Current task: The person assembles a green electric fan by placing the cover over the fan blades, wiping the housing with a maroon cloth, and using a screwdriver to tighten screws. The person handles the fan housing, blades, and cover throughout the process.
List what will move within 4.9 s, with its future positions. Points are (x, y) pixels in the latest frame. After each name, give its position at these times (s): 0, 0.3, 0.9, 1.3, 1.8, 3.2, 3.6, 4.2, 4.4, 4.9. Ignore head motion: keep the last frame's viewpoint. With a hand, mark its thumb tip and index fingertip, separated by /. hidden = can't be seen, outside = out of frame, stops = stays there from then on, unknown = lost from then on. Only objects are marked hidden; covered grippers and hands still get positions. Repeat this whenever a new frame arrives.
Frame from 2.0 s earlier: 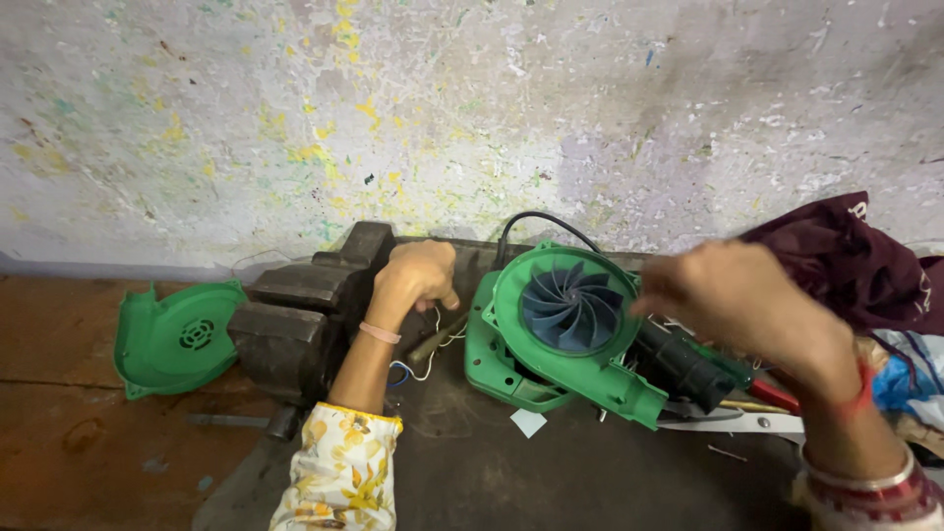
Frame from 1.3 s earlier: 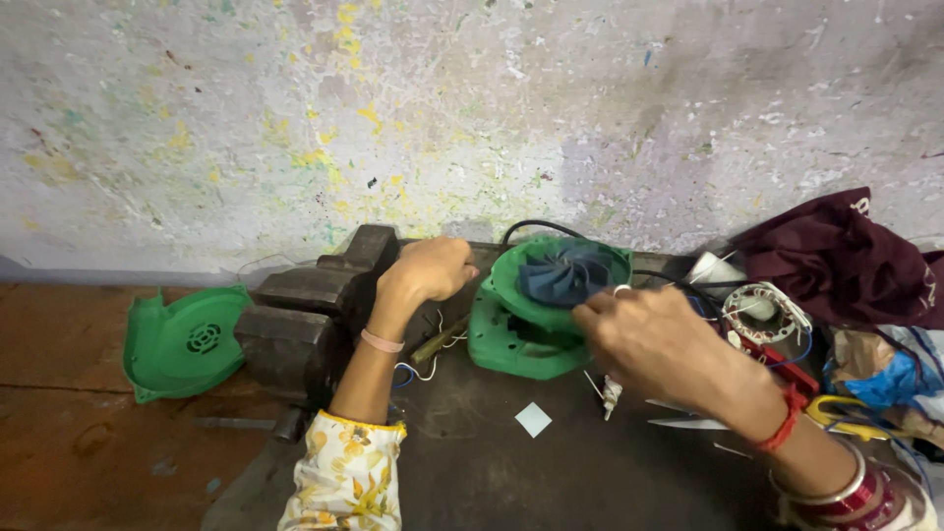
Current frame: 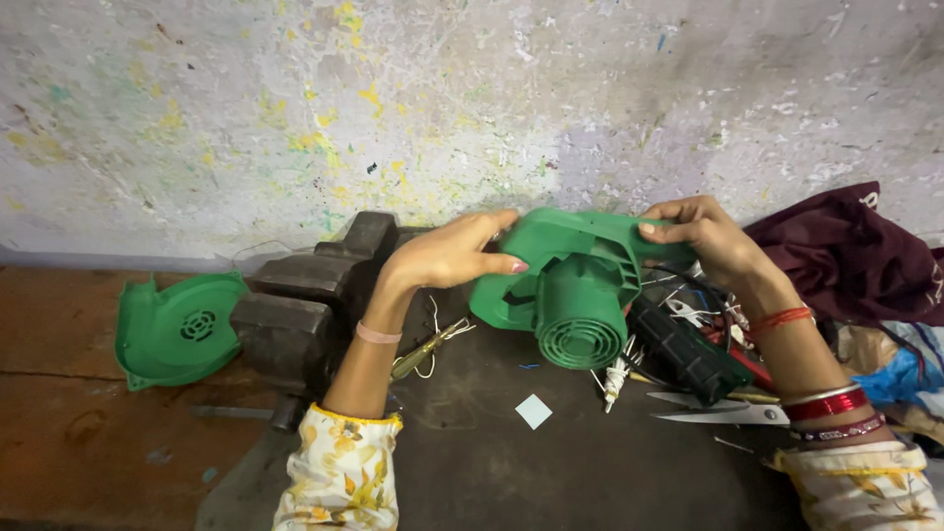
green blower housing with fan blades: (568, 283) (568, 270) (576, 266) (575, 263) (577, 264) (576, 264) (576, 292) (570, 338) (568, 337) (562, 357)
left hand: (524, 266)/(522, 215) (527, 238)/(511, 228) (552, 241)/(515, 191) (553, 240)/(516, 196) (553, 241)/(519, 191) (558, 245)/(526, 179) (564, 286)/(553, 247) (530, 304)/(531, 292) (518, 233)/(487, 262) (539, 289)/(522, 311)
right hand: (642, 229)/(632, 234) (643, 221)/(635, 215) (637, 219)/(632, 212) (636, 219)/(634, 213) (636, 219)/(633, 212) (636, 218)/(634, 215) (639, 247)/(638, 239) (625, 324)/(624, 290) (607, 328)/(600, 291) (619, 346)/(587, 318)

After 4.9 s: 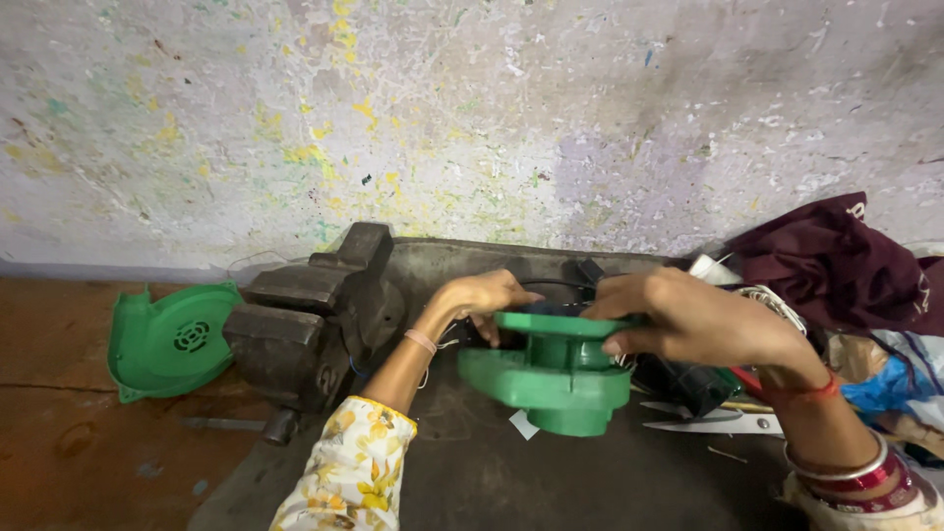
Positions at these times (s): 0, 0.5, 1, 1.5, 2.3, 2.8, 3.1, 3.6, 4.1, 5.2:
green blower housing with fan blades: (558, 366) (556, 346) (555, 309) stops
left hand: (535, 298)/(517, 321) (523, 273)/(526, 270) (527, 235)/(523, 230) (540, 229)/(531, 230) (537, 243)/(532, 246) (543, 239)/(537, 248) (538, 242)/(537, 237) (532, 246)/(533, 235) (534, 247)/(539, 237) (540, 248)/(539, 240)
right hand: (612, 354)/(580, 326) (642, 404)/(597, 377) (634, 278)/(619, 269) (553, 357)/(560, 222) (553, 362)/(555, 247) (539, 337)/(582, 238) (543, 339)/(595, 243) (548, 334)/(592, 255) (555, 336)/(587, 260) (559, 332)/(612, 261)

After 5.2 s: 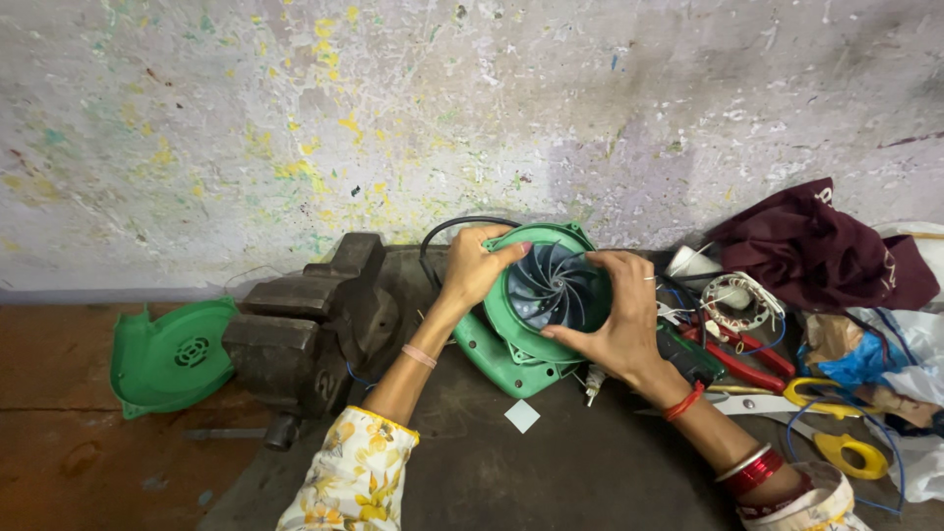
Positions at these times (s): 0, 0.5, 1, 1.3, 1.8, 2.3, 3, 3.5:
right hand: (548, 327)/(594, 256) (565, 309)/(605, 263) (542, 337)/(574, 244) (541, 335)/(574, 252) (539, 335)/(573, 264) (666, 275)/(667, 267) (670, 347)/(667, 326) (715, 301)/(713, 289)

